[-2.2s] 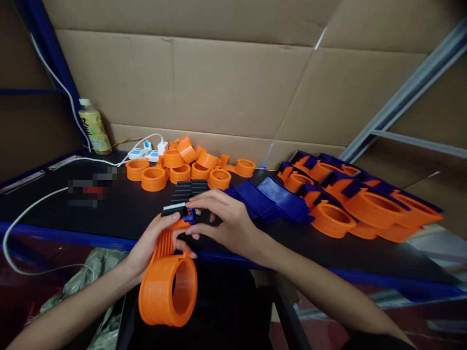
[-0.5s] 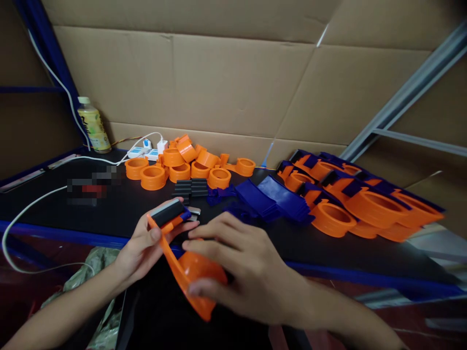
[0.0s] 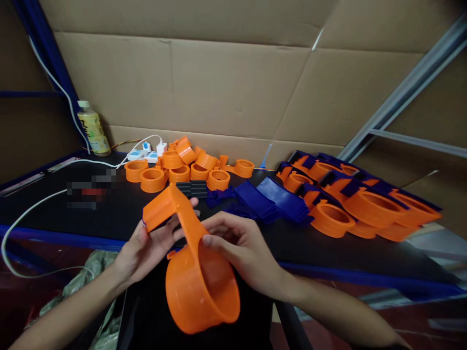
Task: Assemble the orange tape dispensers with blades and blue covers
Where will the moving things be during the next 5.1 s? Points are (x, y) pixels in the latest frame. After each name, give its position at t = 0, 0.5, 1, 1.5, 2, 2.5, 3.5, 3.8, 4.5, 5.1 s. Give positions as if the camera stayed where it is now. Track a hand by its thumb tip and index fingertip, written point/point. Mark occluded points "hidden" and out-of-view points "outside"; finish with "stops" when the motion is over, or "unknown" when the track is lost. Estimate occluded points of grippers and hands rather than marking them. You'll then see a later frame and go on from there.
orange tape dispenser body: (194, 258) (174, 265) (184, 253) (187, 253) (190, 252) (194, 252) (189, 252) (186, 260) (187, 312) (241, 213)
blue cover plate: (279, 195) (269, 190) (258, 191) (204, 219) (203, 222) (201, 224) (197, 228) (210, 274) (213, 314) (238, 188)
small blue side cap: (144, 225) (158, 215) (158, 212) (161, 216) (161, 217) (161, 219) (156, 220) (169, 280) hidden hidden
left hand: (144, 223)/(177, 201) (154, 216)/(189, 213) (165, 207)/(188, 208) (171, 216)/(179, 205) (174, 216)/(178, 211) (175, 222)/(176, 213) (171, 219)/(173, 213) (189, 290)/(186, 226) (189, 349)/(203, 271) (186, 243)/(187, 199)
right hand: (199, 243)/(195, 236) (265, 193)/(278, 193) (269, 184)/(273, 184) (231, 246)/(223, 252) (228, 242)/(225, 248) (226, 244)/(225, 252) (219, 253)/(216, 246) (221, 267)/(210, 239) (211, 283)/(215, 277) (257, 197)/(251, 181)

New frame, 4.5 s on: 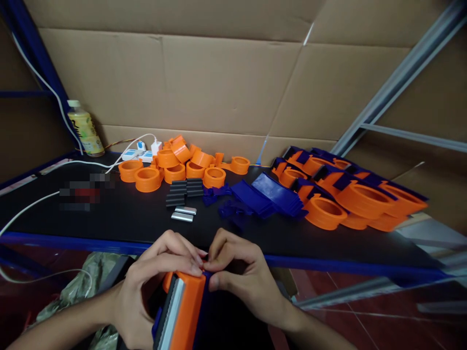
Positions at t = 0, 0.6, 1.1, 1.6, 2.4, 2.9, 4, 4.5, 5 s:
orange tape dispenser body: (184, 309) (235, 209) (272, 165) (273, 171) stops
orange tape dispenser body: (237, 165) (237, 165) (237, 165) (237, 165) (237, 139) (155, 249) (156, 252) (158, 253) (162, 252)
blue cover plate: (207, 309) (233, 185) (269, 154) hidden hidden hidden hidden hidden hidden
serrated metal blade: (185, 210) (185, 210) (185, 210) (185, 210) (185, 210) (185, 210) (192, 213) (204, 214) (211, 197)
left hand: (185, 346)/(198, 268) (181, 241)/(182, 198) (188, 244)/(198, 219) (196, 259)/(211, 236) (189, 244)/(197, 213) (148, 219)/(160, 195) (151, 211)/(172, 201) (154, 211)/(175, 203) (169, 209)/(181, 205)
right hand: (206, 280)/(211, 273) (252, 194)/(246, 178) (277, 138)/(279, 138) (270, 160)/(274, 153) (242, 156)/(243, 133) (191, 235)/(182, 226) (201, 220)/(194, 217) (203, 217)/(205, 215) (205, 199)/(202, 200)

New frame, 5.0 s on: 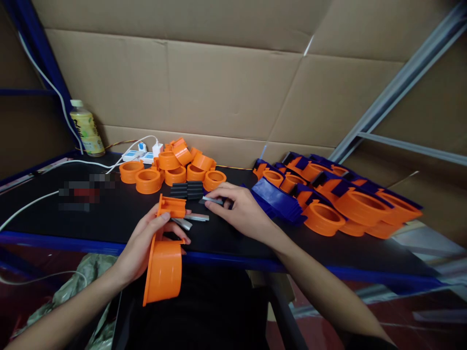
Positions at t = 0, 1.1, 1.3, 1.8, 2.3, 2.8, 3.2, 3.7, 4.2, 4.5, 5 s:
orange tape dispenser body: (163, 255) (167, 257) (165, 255) (163, 254) (159, 250) (169, 245) (166, 249) (151, 255) (154, 254) (160, 259) (160, 253)
small blue side cap: hidden hidden hidden hidden hidden hidden hidden hidden (214, 195) (198, 192) (176, 205)
serrated metal blade: (212, 200) (191, 201) (189, 199) (173, 198) (174, 197) (168, 195) (171, 195) (160, 198) (161, 197) (164, 201) (160, 197)
black roller: hidden hidden hidden hidden (195, 196) (183, 197) (171, 201) (163, 205) (162, 203) (165, 206) (159, 203)
left hand: (171, 211)/(182, 207) (178, 214)/(184, 208) (176, 213)/(182, 208) (175, 213)/(179, 206) (170, 208)/(177, 202) (171, 207)/(170, 199) (169, 205)/(172, 201) (159, 199)/(179, 208) (167, 205)/(177, 208) (172, 206)/(179, 206) (169, 204)/(175, 201)
right hand: (207, 202)/(203, 202) (192, 204)/(184, 195) (192, 203)/(182, 195) (180, 200)/(170, 191) (201, 199)/(199, 195) (189, 201)/(183, 193) (179, 207)/(177, 204) (225, 187)/(223, 186) (222, 194)/(213, 190) (201, 186)/(194, 183) (186, 210)/(174, 194)

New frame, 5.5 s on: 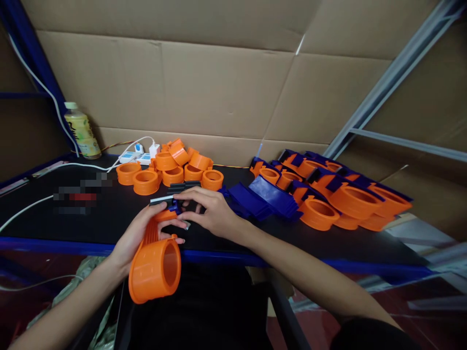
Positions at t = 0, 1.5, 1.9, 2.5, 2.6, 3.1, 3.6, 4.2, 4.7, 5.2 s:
orange tape dispenser body: (155, 256) (164, 244) (172, 265) (200, 251) (202, 249) (196, 249) (173, 254) (168, 293) (235, 194) hidden
blue cover plate: (271, 193) (271, 193) (271, 193) (261, 179) (246, 194) (196, 223) (201, 261) (195, 294) (231, 171) hidden
small blue side cap: (174, 205) (158, 203) (132, 235) (153, 226) (158, 227) (158, 231) (153, 281) (153, 335) hidden hidden
serrated metal blade: (161, 199) hidden (151, 211) hidden hidden hidden (146, 251) (144, 291) hidden hidden
black roller: (161, 204) (142, 202) hidden hidden hidden hidden hidden hidden hidden hidden
left hand: (168, 206)/(173, 204) (128, 221)/(154, 192) (116, 232)/(172, 202) (162, 224)/(171, 209) (169, 227)/(172, 210) (177, 229)/(170, 213) (179, 292)/(168, 226) (187, 343)/(173, 253) (177, 230)/(173, 199) (181, 226)/(190, 219)
right hand: (181, 216)/(174, 198) (176, 246)/(171, 245) (229, 212)/(228, 215) (268, 179)/(269, 178) (253, 194)/(251, 191) (211, 236)/(210, 241) (192, 254)/(191, 235) (199, 274)/(201, 255) (245, 182)/(239, 168) unknown

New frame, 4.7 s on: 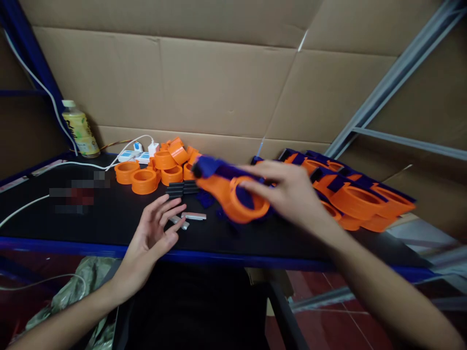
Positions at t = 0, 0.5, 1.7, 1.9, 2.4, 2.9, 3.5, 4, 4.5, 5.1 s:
orange tape dispenser body: (233, 194) hidden (276, 163) stops
orange tape dispenser body: (193, 156) (193, 156) (193, 156) (196, 158) hidden (147, 251) (149, 258) (157, 259) (162, 261) (143, 245)
serrated metal blade: (194, 215) (194, 215) (194, 215) (194, 215) (194, 215) (194, 215) (193, 214) (195, 198) (170, 201) (151, 192)
left hand: (174, 231)/(170, 199) (179, 226)/(188, 220) (183, 232)/(193, 230) (182, 233)/(192, 232) (169, 218)/(180, 200) (149, 206)/(178, 205) (156, 209)/(184, 214) (172, 213)/(181, 207) (173, 215)/(177, 205) (147, 200)/(162, 193)

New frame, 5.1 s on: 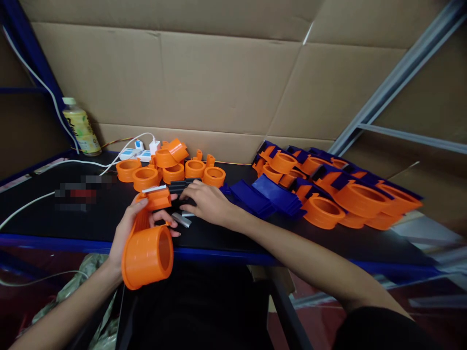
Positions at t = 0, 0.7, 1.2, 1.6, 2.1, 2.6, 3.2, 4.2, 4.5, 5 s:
orange tape dispenser body: (148, 243) (169, 243) (160, 247) (151, 255) (155, 254) (160, 254) (152, 252) (158, 257) (163, 259) (177, 260)
small blue side cap: hidden hidden hidden (207, 198) (209, 197) (201, 197) (180, 200) (174, 209) (176, 211) (178, 205)
serrated metal blade: (154, 190) (165, 191) (160, 192) (160, 195) (161, 195) (165, 196) (158, 193) (162, 199) stops
black roller: (187, 199) (173, 197) (161, 198) (162, 201) (164, 201) (167, 203) (162, 199) (163, 205) stops
left hand: (150, 198)/(165, 191) (169, 204)/(167, 196) (166, 201)/(168, 199) (162, 202)/(165, 197) (163, 202)/(166, 199) (169, 202)/(171, 197) (161, 199)/(172, 197) (172, 212)/(172, 203) (174, 213)/(171, 207) (147, 208)/(165, 196)
right hand: (183, 206)/(182, 201) (181, 198)/(180, 192) (183, 206)/(171, 200) (234, 180)/(234, 178) (217, 200)/(212, 197) (202, 188)/(196, 188) (186, 205)/(177, 185) (181, 219)/(175, 199) (184, 220)/(175, 200) (191, 211)/(179, 194)

